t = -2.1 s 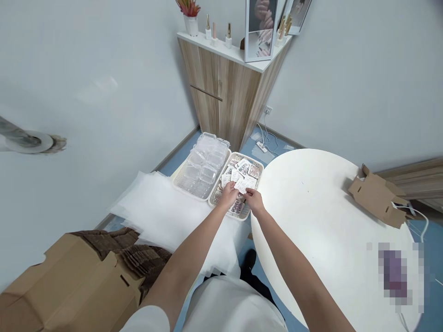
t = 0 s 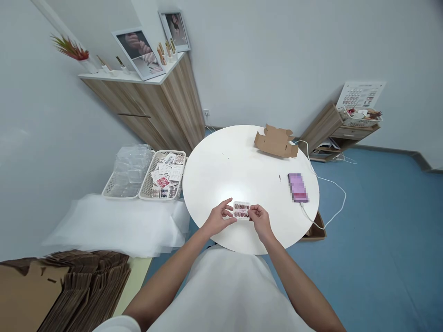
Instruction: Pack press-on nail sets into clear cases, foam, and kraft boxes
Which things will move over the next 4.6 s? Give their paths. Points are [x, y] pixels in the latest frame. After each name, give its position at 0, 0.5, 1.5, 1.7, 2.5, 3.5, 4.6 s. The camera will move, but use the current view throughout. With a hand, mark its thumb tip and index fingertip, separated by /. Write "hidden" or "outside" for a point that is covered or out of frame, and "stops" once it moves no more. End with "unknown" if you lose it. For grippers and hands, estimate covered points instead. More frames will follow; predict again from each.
white card of pink press-on nails: [242, 210] [225, 206] [195, 191] [197, 195] [195, 192] hidden [196, 188]
left hand: [236, 219]/[233, 200] [220, 217]/[219, 201] [189, 197]/[191, 185] [190, 201]/[194, 189] [191, 201]/[191, 188] [184, 216]/[181, 204] [129, 189]/[125, 181]
right hand: [249, 210]/[250, 210] [233, 213]/[232, 200] [200, 197]/[202, 186] [202, 201]/[204, 191] [198, 202]/[201, 190] [151, 195]/[140, 192] [133, 188]/[141, 177]

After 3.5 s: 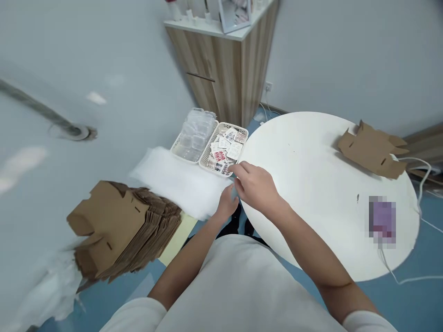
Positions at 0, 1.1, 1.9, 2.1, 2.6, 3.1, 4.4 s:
clear hinged plastic case: hidden [192, 143] [195, 142] [195, 143] [240, 190] [301, 237] [300, 246]
left hand: [237, 197]/[236, 184] [192, 153]/[188, 144] [192, 146]/[191, 136] [192, 145]/[192, 138] [233, 191]/[232, 182] [294, 236]/[289, 224] [294, 262]/[299, 225]
right hand: [235, 178]/[225, 170] [197, 154]/[203, 145] [195, 148]/[201, 139] [198, 149]/[203, 141] [251, 196]/[252, 186] [318, 249]/[313, 236] [294, 257]/[301, 235]

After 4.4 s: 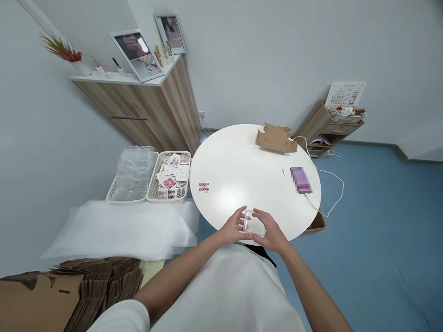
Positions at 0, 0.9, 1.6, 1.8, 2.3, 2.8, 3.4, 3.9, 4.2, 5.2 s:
clear hinged plastic case: [253, 224] [274, 209] [280, 201] [279, 198] [278, 194] [272, 200] [268, 205] [265, 207] [266, 203] [259, 206]
left hand: [253, 239]/[249, 208] [277, 222]/[268, 197] [283, 209]/[273, 190] [282, 206]/[272, 188] [278, 206]/[267, 186] [264, 208]/[259, 199] [257, 199]/[254, 198] [254, 192]/[249, 188] [256, 203]/[250, 197] [257, 219]/[252, 206]
right hand: [253, 235]/[251, 214] [278, 221]/[272, 202] [280, 209]/[278, 195] [279, 206]/[277, 193] [289, 189]/[280, 188] [286, 190]/[282, 186] [282, 201]/[277, 193] [278, 207]/[272, 206] [278, 206]/[273, 205] [269, 212]/[266, 207]

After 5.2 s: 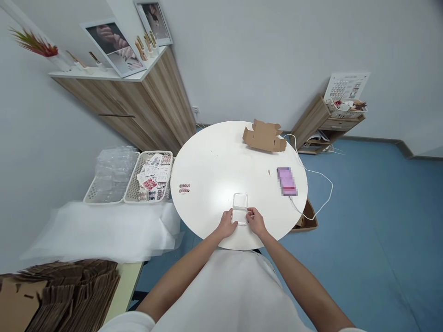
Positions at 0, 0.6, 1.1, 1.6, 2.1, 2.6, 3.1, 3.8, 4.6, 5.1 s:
white card of pink press-on nails: [184, 188] [184, 188] [184, 188] [184, 188] [184, 188] [184, 188] [184, 188] [184, 188] [186, 190] [191, 204]
clear hinged plastic case: [239, 209] [240, 208] [241, 195] stops
left hand: [237, 223]/[233, 209] [235, 228]/[232, 215] [239, 212]/[234, 202] [239, 212]/[232, 203] [240, 210]/[233, 200] [233, 218]/[229, 209] [198, 221]/[198, 214] [178, 202]/[177, 188] [182, 197]/[182, 184] [187, 211]/[187, 194]
right hand: [249, 216]/[247, 211] [250, 225]/[250, 217] [249, 210]/[248, 202] [248, 213]/[246, 203] [248, 209]/[247, 200] [247, 210]/[250, 200] [239, 215]/[254, 206] [193, 201]/[197, 188] [189, 195]/[191, 184] [198, 211]/[198, 195]

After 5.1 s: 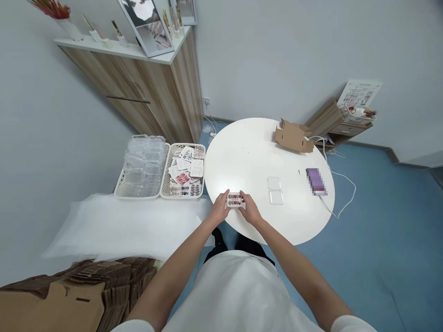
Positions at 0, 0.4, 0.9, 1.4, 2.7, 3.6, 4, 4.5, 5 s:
white card of pink press-on nails: [235, 200] [260, 214] [281, 205] [277, 197] [277, 198] [273, 209] [279, 217] [282, 216] [284, 215]
clear hinged plastic case: [276, 190] [276, 190] [276, 190] [276, 190] [276, 190] [273, 202] [278, 210] [282, 208] [283, 212]
left hand: [230, 207]/[230, 190] [253, 221]/[256, 204] [274, 213]/[275, 196] [273, 206]/[272, 191] [271, 207]/[270, 195] [267, 209]/[265, 205] [273, 216]/[268, 212] [276, 215]/[273, 210] [277, 212]/[275, 208]
right hand: [241, 208]/[240, 191] [265, 223]/[265, 206] [286, 213]/[284, 198] [282, 206]/[279, 192] [281, 206]/[279, 193] [283, 215]/[280, 204] [288, 219]/[282, 210] [294, 205]/[287, 200] [296, 210]/[290, 206]

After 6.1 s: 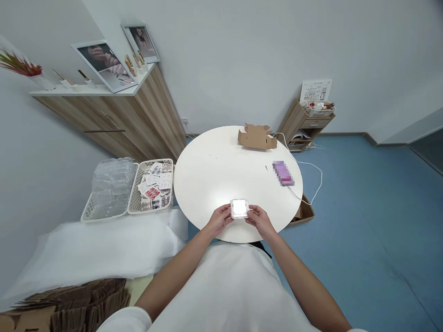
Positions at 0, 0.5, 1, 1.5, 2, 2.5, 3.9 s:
white card of pink press-on nails: [239, 209] [241, 210] [241, 210] [242, 210] [247, 206] [248, 203] [245, 196]
clear hinged plastic case: [239, 208] [241, 209] [241, 210] [242, 210] [247, 206] [248, 203] [245, 196]
left hand: [232, 209]/[234, 205] [234, 216]/[234, 213] [234, 216]/[235, 214] [237, 217]/[236, 215] [243, 212]/[242, 212] [242, 208]/[239, 203] [244, 205]/[241, 198]
right hand: [249, 212]/[248, 208] [250, 214]/[250, 209] [249, 213]/[250, 209] [250, 214]/[250, 210] [255, 209]/[255, 205] [256, 204]/[256, 202] [253, 200]/[252, 196]

